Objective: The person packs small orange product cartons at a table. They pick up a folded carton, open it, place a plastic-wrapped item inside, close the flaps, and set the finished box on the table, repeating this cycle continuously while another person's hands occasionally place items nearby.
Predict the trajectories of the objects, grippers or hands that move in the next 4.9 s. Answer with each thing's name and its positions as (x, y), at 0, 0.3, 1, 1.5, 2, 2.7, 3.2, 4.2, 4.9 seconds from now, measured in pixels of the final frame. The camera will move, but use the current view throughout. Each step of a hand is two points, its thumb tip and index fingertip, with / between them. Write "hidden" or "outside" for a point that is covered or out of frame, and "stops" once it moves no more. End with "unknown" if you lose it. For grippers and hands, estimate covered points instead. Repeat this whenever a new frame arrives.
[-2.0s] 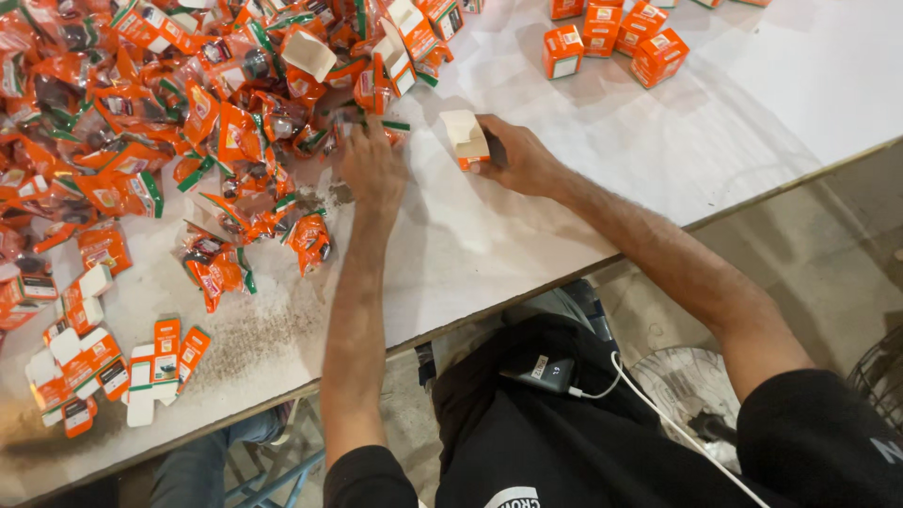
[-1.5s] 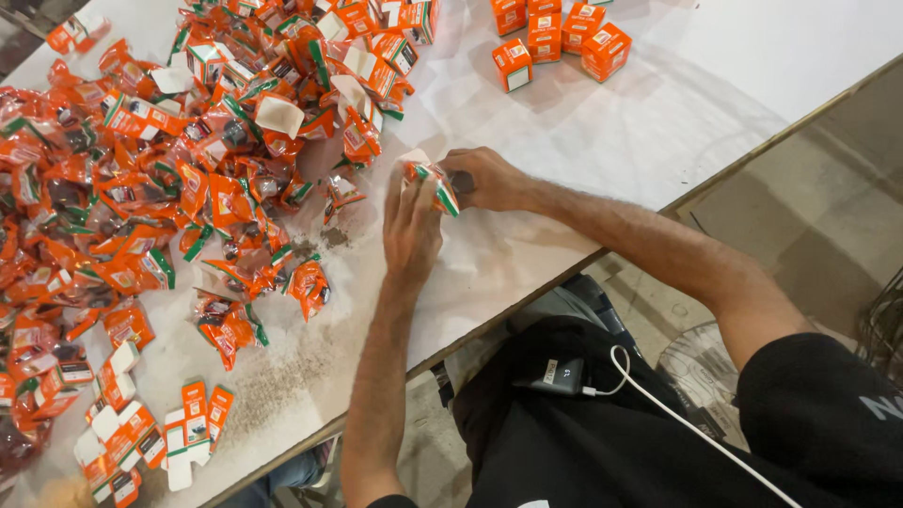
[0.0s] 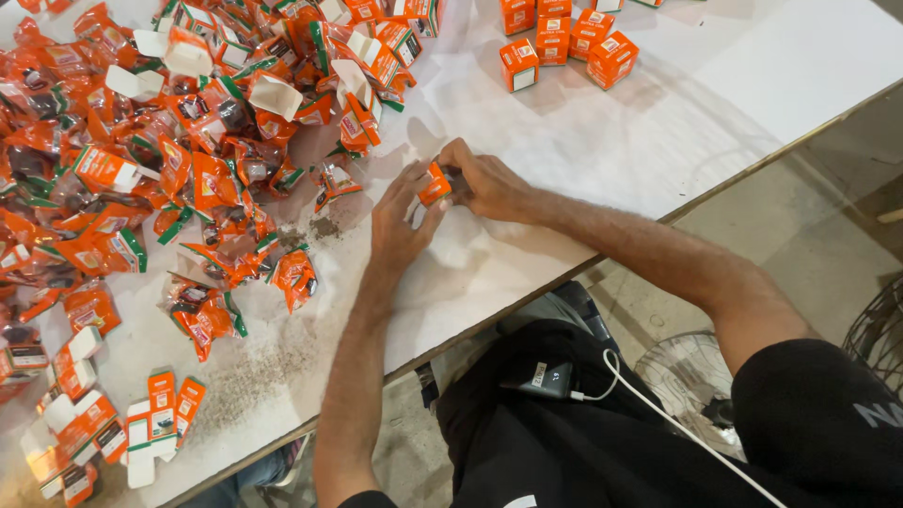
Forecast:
small orange carton: (440, 181) (440, 180) (497, 69) stops
small orange carton: hidden hidden hidden (416, 39) (450, 135) (454, 176) (447, 177) (452, 178) (435, 182)
orange plastic-wrapped item: hidden hidden hidden hidden (408, 79) (430, 160) (424, 161) (437, 168) hidden
left hand: (436, 198)/(428, 175) (433, 193)/(431, 185) (393, 72)/(362, 22) (420, 89)/(409, 49) (414, 91)/(399, 56) (440, 181)/(426, 155) (424, 172)/(404, 154) (441, 174)/(438, 165) (423, 170)/(423, 156)
right hand: (442, 204)/(445, 166) (445, 202)/(436, 171) (455, 158)/(452, 106) (459, 126)/(469, 80) (449, 163)/(455, 106) (445, 205)/(431, 169) stops

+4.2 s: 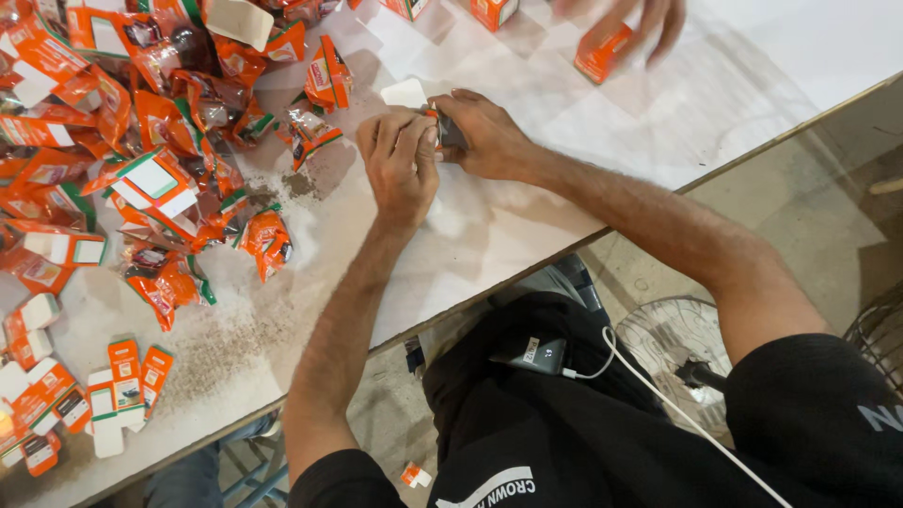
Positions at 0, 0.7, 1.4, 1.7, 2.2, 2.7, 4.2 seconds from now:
small orange carton: (443, 131) (424, 135) (427, 132) (453, 51) hidden hidden hidden
small orange carton: hidden hidden hidden hidden (435, 75) (427, 95) (419, 110)
orange plastic-wrapped item: (327, 78) (327, 78) (327, 78) (327, 78) (327, 78) (348, 87) (407, 109)
left hand: (431, 126)/(428, 116) (410, 119)/(411, 103) (429, 153)/(423, 144) (371, 105)/(354, 80) (431, 102)/(407, 74) (356, 93)/(352, 69) (417, 117)/(409, 109)
right hand: (435, 158)/(428, 113) (435, 157)/(423, 116) (440, 158)/(429, 129) (460, 94)/(449, 55) (437, 131)/(425, 78) (435, 142)/(426, 95) (433, 150)/(422, 80)

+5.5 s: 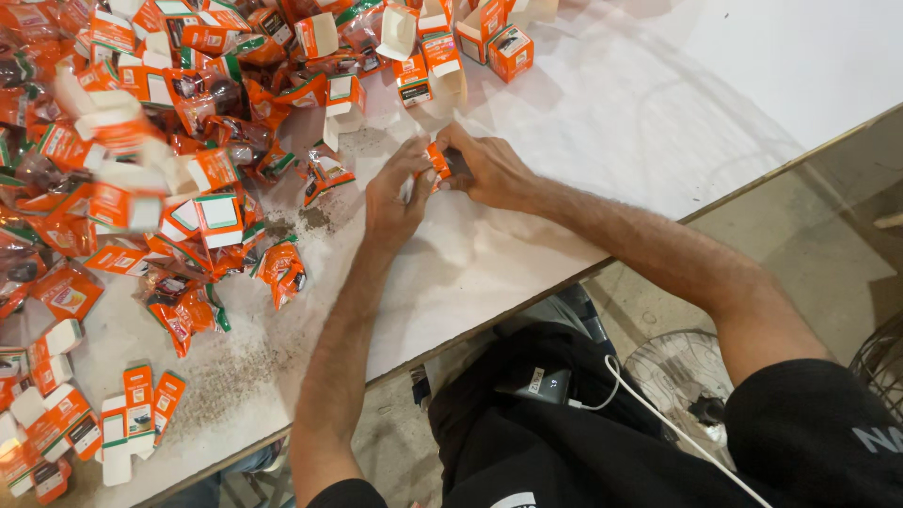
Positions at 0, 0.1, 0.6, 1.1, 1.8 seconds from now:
small orange carton: (439, 161) (442, 160) (617, 26) stops
small orange carton: (412, 80) (412, 80) (415, 79) (429, 157) (452, 174)
orange plastic-wrapped item: (325, 174) (325, 174) (325, 174) (327, 162) (422, 161)
left hand: (436, 175)/(430, 163) (440, 184)/(433, 174) (427, 103)/(401, 52) (342, 149)/(305, 137) (417, 181)/(415, 160)
right hand: (438, 188)/(443, 147) (441, 188)/(441, 155) (483, 122)/(491, 74) (441, 186)/(432, 125) (441, 208)/(424, 162)

